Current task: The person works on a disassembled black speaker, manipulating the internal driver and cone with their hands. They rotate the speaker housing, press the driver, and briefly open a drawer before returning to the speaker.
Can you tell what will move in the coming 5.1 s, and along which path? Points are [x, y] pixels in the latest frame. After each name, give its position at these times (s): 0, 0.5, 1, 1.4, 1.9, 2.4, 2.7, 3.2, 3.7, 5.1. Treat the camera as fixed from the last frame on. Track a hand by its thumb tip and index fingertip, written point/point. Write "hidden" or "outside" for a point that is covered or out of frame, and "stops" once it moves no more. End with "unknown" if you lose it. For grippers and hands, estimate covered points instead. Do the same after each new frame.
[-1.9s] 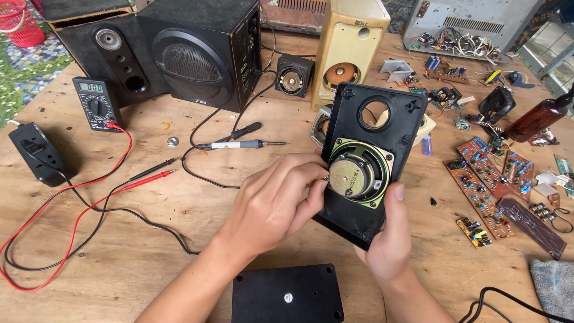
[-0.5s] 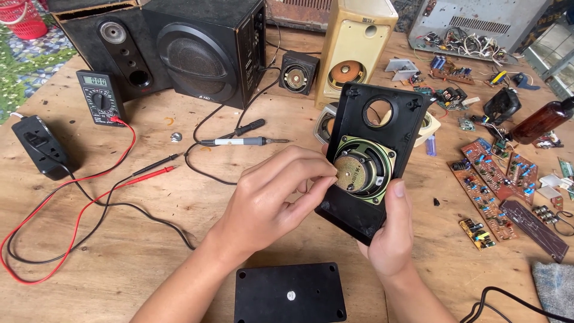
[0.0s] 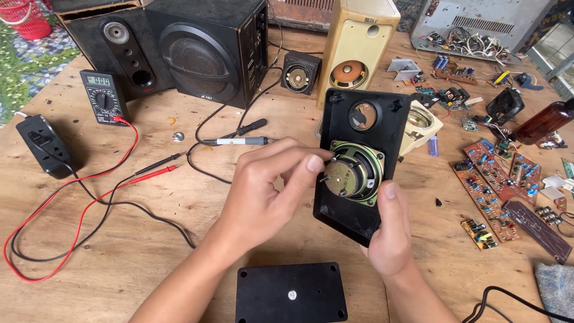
black speaker front panel with driver: [361, 166] [334, 172] [334, 175] [330, 175] [335, 173] [348, 167] [344, 167] [350, 167] [357, 166] [316, 172]
left hand: [320, 160]/[329, 165] [310, 168]/[320, 168] [310, 175]/[313, 173] [306, 173]/[309, 176] [304, 170]/[313, 168] [310, 170]/[315, 170] [307, 168]/[307, 175] [318, 170]/[325, 166] [326, 176]/[330, 162] [307, 183]/[294, 180]
right hand: [387, 181]/[370, 210] [358, 188]/[328, 183] [359, 194]/[329, 184] [353, 192]/[327, 190] [356, 190]/[328, 181] [372, 181]/[347, 196] [368, 178]/[339, 183] [379, 176]/[341, 158] [388, 176]/[349, 158] [323, 195]/[310, 172]

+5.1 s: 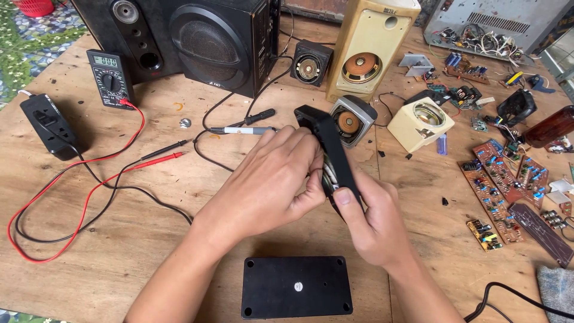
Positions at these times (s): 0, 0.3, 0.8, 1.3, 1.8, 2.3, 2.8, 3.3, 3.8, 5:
black speaker front panel with driver: [332, 166] [343, 166] [357, 162] [364, 159] [367, 161] [374, 160] [383, 160] [381, 161] [380, 157] [388, 156]
left hand: [322, 176]/[308, 173] [324, 171]/[321, 174] [324, 160]/[324, 165] [351, 168]/[348, 162] [347, 174]/[361, 178] [342, 171]/[358, 143] [355, 183]/[349, 163] [343, 173]/[340, 167] [347, 169]/[342, 165] [357, 174]/[358, 171]
right hand: [338, 189]/[324, 165] [362, 183]/[360, 203] [382, 174]/[372, 198] [388, 171]/[382, 198] [395, 176]/[369, 194] [410, 169]/[365, 148] [426, 168]/[376, 139] [421, 172]/[368, 149] [415, 165]/[369, 150] [423, 167]/[379, 146]

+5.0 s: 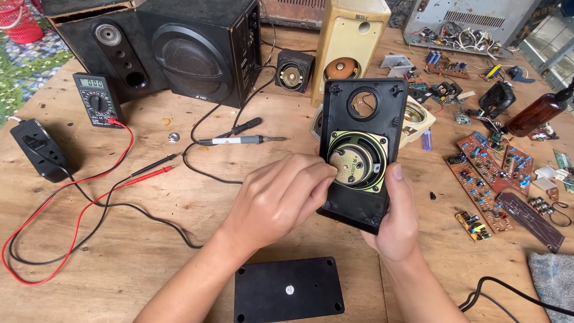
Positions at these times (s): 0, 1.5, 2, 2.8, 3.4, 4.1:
black speaker front panel with driver: [361, 155] [360, 145] [307, 166] [287, 167] [285, 167] [291, 168]
left hand: [328, 174]/[329, 171] [314, 164]/[316, 152] [252, 140]/[250, 112] [261, 161]/[259, 149] stops
right hand: [394, 163]/[352, 146] [397, 155]/[361, 135] [310, 183]/[328, 136] [294, 194]/[302, 132] [292, 194]/[299, 129] [297, 191]/[302, 129]

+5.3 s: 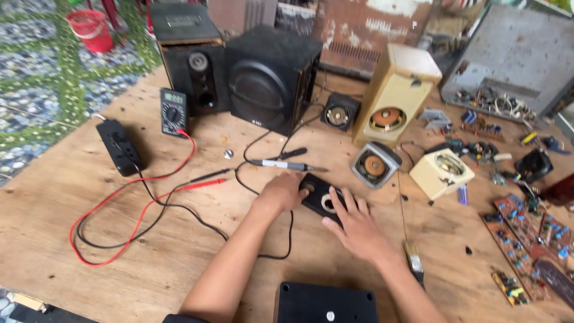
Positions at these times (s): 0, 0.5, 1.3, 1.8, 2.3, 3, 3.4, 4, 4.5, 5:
black speaker front panel with driver: [324, 198] [328, 202] [395, 192] [379, 204] [388, 205] [379, 206] [381, 202] stops
left hand: [309, 190]/[301, 176] [315, 188]/[307, 174] [389, 221]/[402, 182] [384, 230]/[390, 204] [381, 219]/[379, 211] [351, 208]/[354, 204] [346, 213]/[342, 206] [361, 209]/[348, 208] [374, 208]/[380, 190] [378, 197]/[380, 192]
right hand: [324, 222]/[331, 192] [324, 223]/[333, 191] [425, 202]/[396, 177] [413, 212]/[373, 195] [428, 213]/[359, 215] [414, 211]/[356, 208] [401, 210]/[381, 229] [393, 209]/[397, 233] [401, 207]/[397, 231] [399, 208]/[398, 235]

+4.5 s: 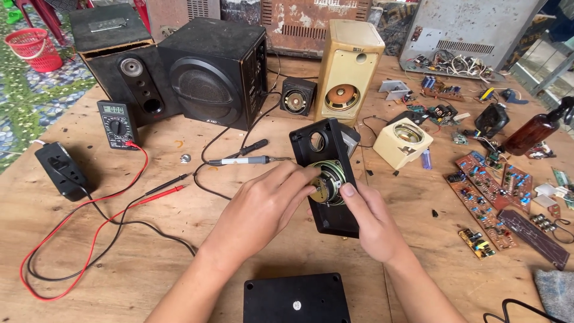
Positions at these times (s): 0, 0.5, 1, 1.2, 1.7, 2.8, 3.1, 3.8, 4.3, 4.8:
left hand: [312, 192]/[316, 172] [308, 180]/[311, 175] [302, 192]/[290, 195] [304, 195]/[288, 198] [305, 195]/[291, 195] [310, 189]/[298, 184] [322, 206]/[311, 164] [317, 197]/[317, 184] [309, 194]/[301, 200] [317, 190]/[309, 191]
right hand: [344, 185]/[345, 210] [341, 186]/[344, 214] [341, 185]/[341, 211] [339, 188]/[346, 213] [338, 191]/[346, 214] [348, 184]/[340, 206] [347, 187]/[327, 202] [330, 192]/[321, 200] [321, 197]/[319, 163] [328, 193]/[316, 182]

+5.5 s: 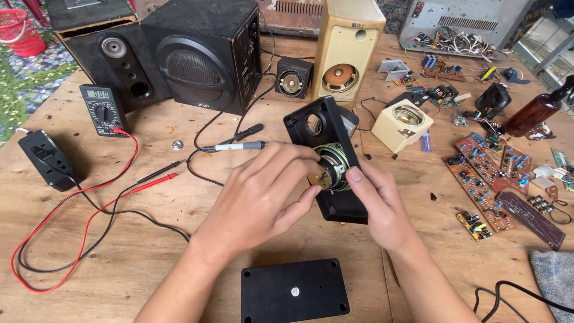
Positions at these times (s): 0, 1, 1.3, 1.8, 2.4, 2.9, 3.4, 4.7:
black speaker front panel with driver: [330, 161] [327, 167] [329, 164] [333, 160] [319, 168] [311, 170] [308, 170] [323, 164]
left hand: [317, 185]/[312, 172] [299, 175]/[291, 180] [310, 178]/[299, 178] [307, 178]/[309, 178] [322, 186]/[306, 173] [293, 186]/[296, 178] [304, 183]/[292, 179] [296, 182]/[291, 182]
right hand: [350, 171]/[357, 194] [355, 177]/[368, 202] [356, 173]/[351, 199] [360, 169]/[345, 191] [333, 184]/[334, 200] [315, 192]/[314, 157] [313, 190]/[305, 157] [343, 178]/[351, 201]

